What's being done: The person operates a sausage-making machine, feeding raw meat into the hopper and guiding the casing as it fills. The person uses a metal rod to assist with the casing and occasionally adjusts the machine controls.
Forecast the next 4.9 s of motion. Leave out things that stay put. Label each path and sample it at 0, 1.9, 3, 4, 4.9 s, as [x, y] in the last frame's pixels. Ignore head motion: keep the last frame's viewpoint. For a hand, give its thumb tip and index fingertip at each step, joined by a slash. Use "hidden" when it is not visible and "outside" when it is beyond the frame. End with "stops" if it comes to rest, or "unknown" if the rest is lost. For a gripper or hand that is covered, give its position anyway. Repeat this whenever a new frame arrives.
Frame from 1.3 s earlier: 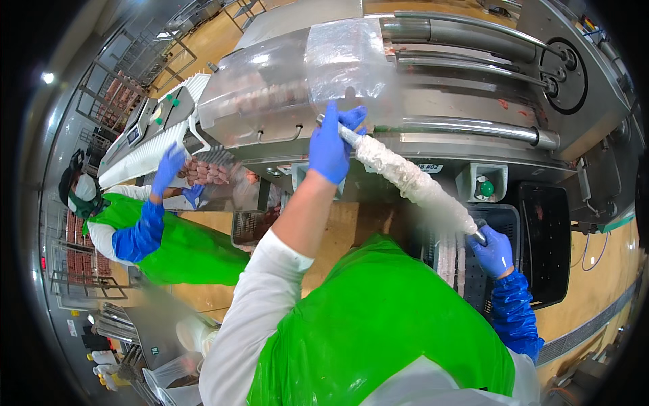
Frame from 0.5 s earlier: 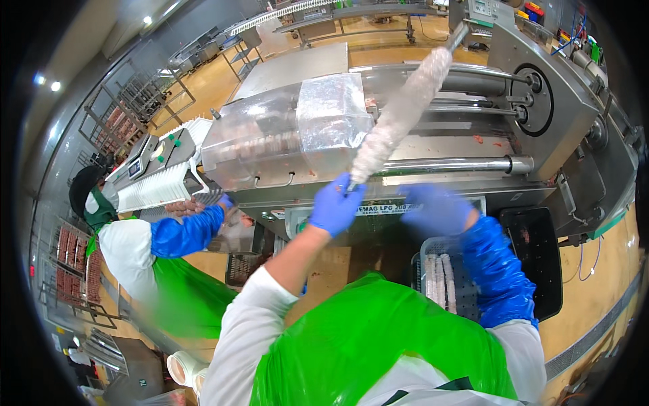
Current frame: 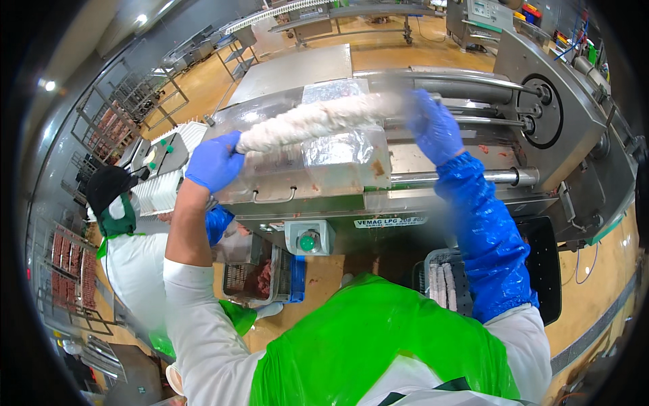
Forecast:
metal rod with bunched white casing: [319, 119] [310, 98] [299, 98] [317, 101] [309, 101]
length of white sausage casing: hidden hidden hidden [423, 80] [413, 60]
left hand: [246, 151]/[240, 141] [255, 120]/[255, 110] stops
right hand: [419, 94]/[410, 93] [379, 87]/[376, 87] [334, 97]/[332, 87] [457, 89]/[452, 72] [364, 94]/[360, 75]

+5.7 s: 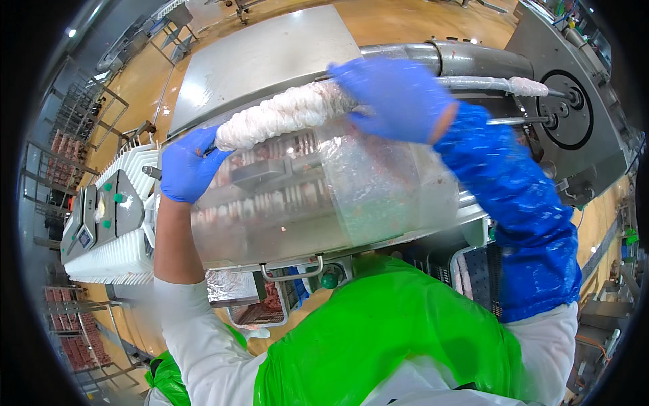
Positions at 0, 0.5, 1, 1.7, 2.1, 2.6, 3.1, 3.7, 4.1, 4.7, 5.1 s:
length of white sausage casing: [522, 86] [512, 86] [511, 85] [507, 83] [513, 84] [511, 82] [521, 85] [520, 84] [507, 83] [522, 85] [536, 88]
right hand: [362, 110]/[352, 78] [492, 91]/[492, 75] [411, 96]/[415, 77] [396, 95]/[405, 82] [415, 97]/[417, 79] [399, 97]/[407, 84] [433, 93]/[435, 77] [428, 92]/[431, 79] [387, 104]/[394, 87] [440, 92]/[448, 78] [465, 84]/[468, 72]

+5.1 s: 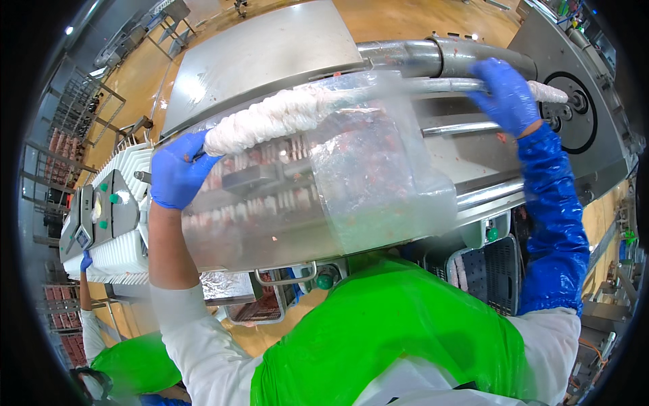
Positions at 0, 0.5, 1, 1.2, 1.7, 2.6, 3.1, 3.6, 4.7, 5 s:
length of white sausage casing: [542, 92] [541, 92] [531, 92] [525, 91] [525, 91] [531, 91] [543, 92] [555, 94] [544, 90] [546, 93]
right hand: [467, 84]/[470, 72] [459, 82]/[462, 68] [390, 102]/[399, 84] [371, 107]/[376, 87] [350, 109]/[359, 92] [404, 101]/[408, 81] [460, 86]/[463, 76] [499, 80]/[498, 72] [472, 74]/[470, 69] [468, 75]/[465, 70]

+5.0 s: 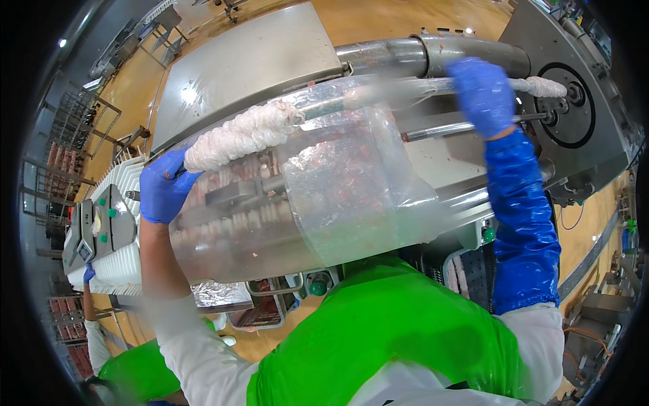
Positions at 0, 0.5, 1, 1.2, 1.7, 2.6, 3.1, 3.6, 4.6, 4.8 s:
metal rod with bunched white casing: [249, 132] [253, 129] [253, 129] [247, 132] [247, 130] [173, 200] [177, 179] [187, 194] [193, 160] [289, 130]
left hand: [198, 168]/[192, 150] [200, 167]/[194, 150] [200, 168]/[195, 149] [197, 170]/[191, 152] [189, 171]/[185, 151] [133, 246]/[126, 234] [143, 233]/[138, 219] [152, 246]/[148, 233] [136, 228]/[131, 213] [188, 208]/[187, 186]
right hand: [453, 73]/[451, 67] [459, 74]/[457, 68] [456, 72]/[456, 71] [463, 68]/[462, 67] [447, 68]/[446, 65] [416, 86]/[413, 57] [361, 52]/[367, 83] [434, 32]/[430, 32] [456, 194]/[481, 137] [520, 187]/[524, 132]

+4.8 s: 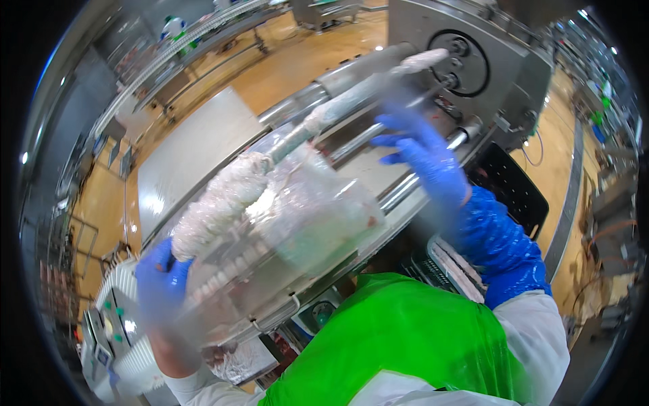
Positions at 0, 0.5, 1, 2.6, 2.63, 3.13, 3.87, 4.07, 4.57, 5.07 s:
metal rod with bunched white casing: [241, 183] [442, 198] [467, 204] [421, 239] [420, 240] [405, 270] [429, 242] [475, 224] [473, 242] [475, 237]
left hand: [187, 257]/[181, 243] [407, 261]/[400, 256] [449, 250]/[438, 248] [413, 277]/[404, 269] [412, 277]/[403, 269] [387, 297]/[384, 287] [408, 275]/[397, 267] [454, 252]/[447, 245] [429, 168]/[430, 140] [306, 141]/[285, 126]
right hand: [399, 136]/[391, 102] [495, 115]/[480, 119] [499, 145]/[490, 150] [535, 161]/[533, 157] [536, 159]/[533, 155] [562, 169]/[560, 171] [569, 191]/[569, 186] [517, 206]/[521, 181] [496, 235]/[496, 236] [493, 223]/[493, 222]

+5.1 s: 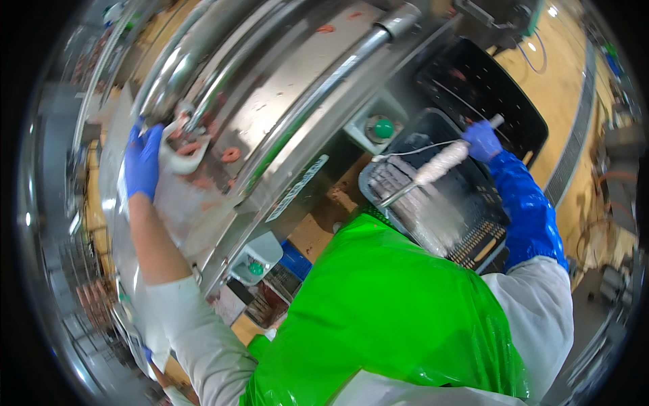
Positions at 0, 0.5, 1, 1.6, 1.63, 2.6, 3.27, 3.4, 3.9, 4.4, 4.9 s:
metal rod with bunched white casing: [442, 162] [417, 179] stops
length of white sausage casing: outside outside outside [188, 41] [188, 40] [170, 54] stops
left hand: [157, 128]/[145, 118] [142, 133]/[153, 129] [141, 132]/[151, 131] [140, 132]/[150, 131] [139, 130]/[150, 129] [275, 275]/[287, 275] [256, 263]/[276, 258] [255, 264]/[277, 259] [256, 263]/[275, 258] [261, 260]/[274, 254] [261, 258]/[275, 252]
right hand: [466, 147]/[467, 144] [441, 152]/[430, 136] outside outside outside [401, 107]/[417, 87] [394, 128]/[401, 100] [394, 130]/[401, 101] [394, 129]/[400, 101] [395, 125]/[402, 99] [397, 121]/[403, 95]

